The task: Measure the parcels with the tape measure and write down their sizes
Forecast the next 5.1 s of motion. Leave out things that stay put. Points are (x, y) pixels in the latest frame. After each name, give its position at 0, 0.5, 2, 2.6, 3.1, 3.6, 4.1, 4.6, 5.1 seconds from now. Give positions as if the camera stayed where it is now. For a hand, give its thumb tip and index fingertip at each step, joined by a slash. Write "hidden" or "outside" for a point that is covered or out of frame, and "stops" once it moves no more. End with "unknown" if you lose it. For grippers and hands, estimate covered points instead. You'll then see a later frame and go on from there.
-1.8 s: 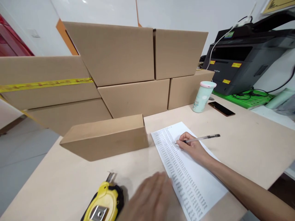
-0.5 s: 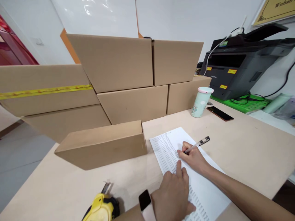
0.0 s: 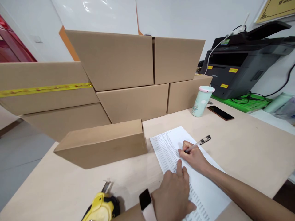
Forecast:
yellow and black tape measure: (102, 208) (102, 208) (102, 208) (102, 208) (102, 208) (102, 208) (102, 208) outside outside
pen with black cap: (197, 145) (197, 144) (197, 144) (198, 144) (198, 143) (198, 143) (200, 153) (178, 164) (178, 164)
small cardboard parcel with shipping label: (104, 144) (104, 144) (104, 144) (104, 144) (104, 144) (104, 144) (104, 144) (104, 144) (102, 159)
left hand: (196, 206)/(185, 168) (196, 206)/(185, 168) (195, 207)/(185, 168) (195, 206)/(185, 168) (195, 206)/(186, 168) (196, 207)/(186, 169) (200, 212)/(187, 169) outside/(109, 205) outside/(69, 212)
right hand: (180, 150)/(187, 153) (180, 150)/(187, 153) (181, 149)/(188, 152) (181, 149)/(188, 152) (181, 149)/(189, 152) (182, 149)/(189, 152) (183, 145)/(185, 148) (185, 146)/(181, 139) (127, 150)/(124, 129)

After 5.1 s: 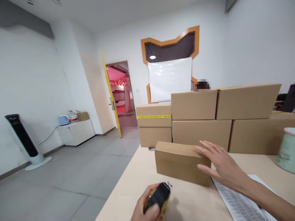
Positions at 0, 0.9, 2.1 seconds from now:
yellow and black tape measure: (158, 200) (171, 194) (124, 181)
small cardboard parcel with shipping label: (183, 163) (188, 195) (188, 195)
left hand: (157, 209)/(163, 188) (159, 175)/(180, 192) (124, 170)/(128, 181)
right hand: (200, 164)/(196, 147) (204, 182)/(195, 192) (214, 179)/(217, 186)

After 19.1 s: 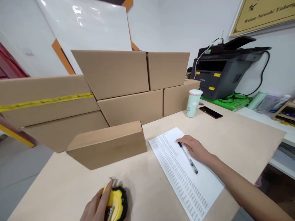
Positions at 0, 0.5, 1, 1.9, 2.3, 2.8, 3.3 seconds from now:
small cardboard parcel with shipping label: (110, 146) (113, 147) (113, 182) (110, 193) stops
right hand: (185, 143)/(177, 142) (139, 148)/(133, 132) (132, 192)/(115, 186) (153, 145)/(154, 150) (148, 152)/(150, 158) (148, 160)/(150, 158) (147, 161)/(150, 158)

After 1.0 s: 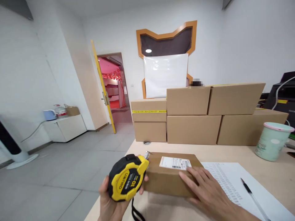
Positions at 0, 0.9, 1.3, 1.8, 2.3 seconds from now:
yellow and black tape measure: (127, 178) (127, 164) (130, 159) (129, 163) (128, 164)
left hand: (108, 173)/(130, 156) (126, 153)/(131, 159) (127, 151)/(130, 155) (124, 154)/(129, 160) (123, 155)/(127, 160)
right hand: (189, 189)/(181, 174) (211, 160)/(212, 166) (205, 165)/(205, 173) (204, 173)/(204, 174) (202, 173)/(203, 174)

